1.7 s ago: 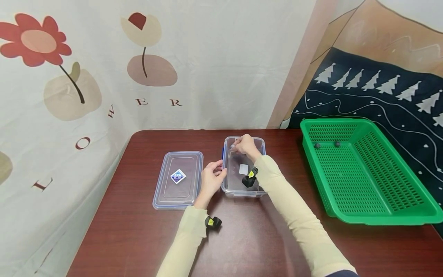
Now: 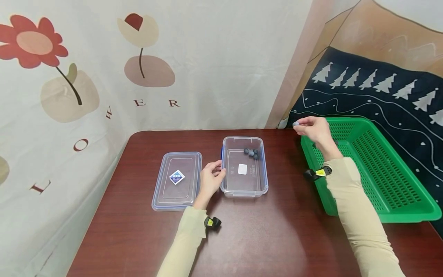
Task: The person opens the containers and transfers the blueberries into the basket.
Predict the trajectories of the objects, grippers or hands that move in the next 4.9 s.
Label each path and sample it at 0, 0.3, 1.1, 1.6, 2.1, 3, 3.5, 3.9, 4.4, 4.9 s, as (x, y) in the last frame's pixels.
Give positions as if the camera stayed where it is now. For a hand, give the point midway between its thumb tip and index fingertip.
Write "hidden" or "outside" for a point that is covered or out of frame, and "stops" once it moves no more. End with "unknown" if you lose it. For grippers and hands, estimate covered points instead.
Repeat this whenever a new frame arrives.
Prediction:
blueberry: (296, 124) (313, 127) (334, 137) (336, 139) hidden hidden hidden hidden hidden hidden
right hand: (290, 125) (308, 127) (327, 137) (329, 139) (321, 131) (267, 126) (248, 135) (240, 144) (236, 148) (237, 150)

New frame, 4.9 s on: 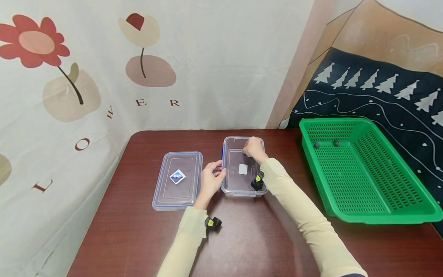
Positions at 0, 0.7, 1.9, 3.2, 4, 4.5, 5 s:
blueberry: hidden (236, 153) (241, 139) (281, 127) (329, 125) (344, 136) (323, 156)
right hand: (238, 150) (231, 153) (236, 140) (276, 128) (321, 126) (337, 135) (336, 136)

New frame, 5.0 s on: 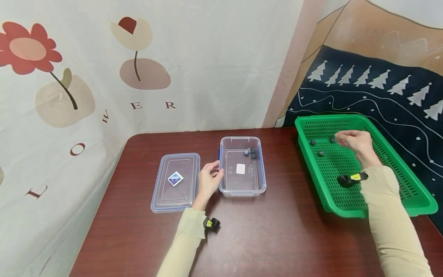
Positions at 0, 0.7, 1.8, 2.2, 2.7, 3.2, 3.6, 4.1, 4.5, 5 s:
blueberry: (253, 152) (253, 152) (253, 152) hidden hidden hidden hidden hidden hidden (232, 150)
blueberry: (247, 152) (247, 152) (247, 152) (247, 152) (247, 152) (247, 152) (247, 152) (241, 150) (236, 150) (226, 151)
right hand: (330, 133) (292, 123) (242, 138) (238, 146) (240, 151) (239, 153) (237, 155) (238, 150) (233, 151) (229, 149)

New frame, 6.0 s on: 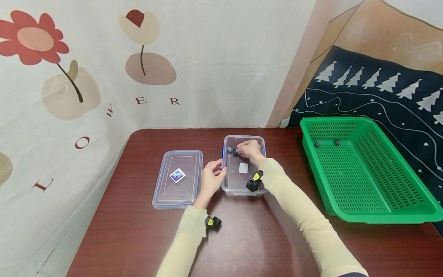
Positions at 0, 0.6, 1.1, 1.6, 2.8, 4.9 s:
blueberry: (235, 154) (232, 155) (230, 157) (230, 156) (246, 135) (319, 154)
right hand: (231, 149) (226, 154) (223, 157) (223, 156) (241, 136) (326, 142)

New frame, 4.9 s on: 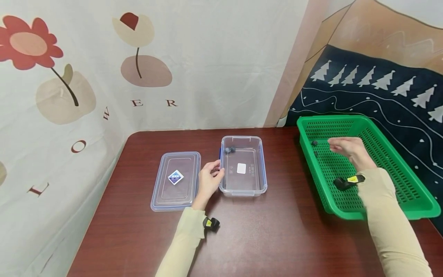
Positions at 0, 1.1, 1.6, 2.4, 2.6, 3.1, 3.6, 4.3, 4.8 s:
right hand: (323, 141) (276, 124) (251, 130) (230, 145) (229, 147) (227, 149) (226, 152) (227, 152) (234, 145)

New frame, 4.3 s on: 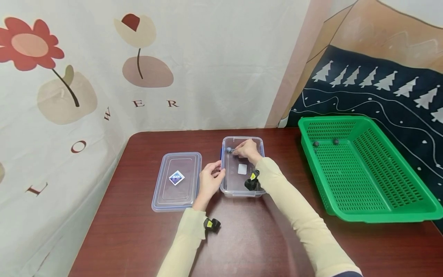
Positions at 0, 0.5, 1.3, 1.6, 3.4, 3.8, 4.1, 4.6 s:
blueberry: (234, 153) (241, 147) (266, 133) (280, 130) (340, 140) (320, 155) stops
right hand: (228, 152) (235, 146) (261, 132) (276, 130) (334, 139) (329, 134) (317, 128) (290, 122)

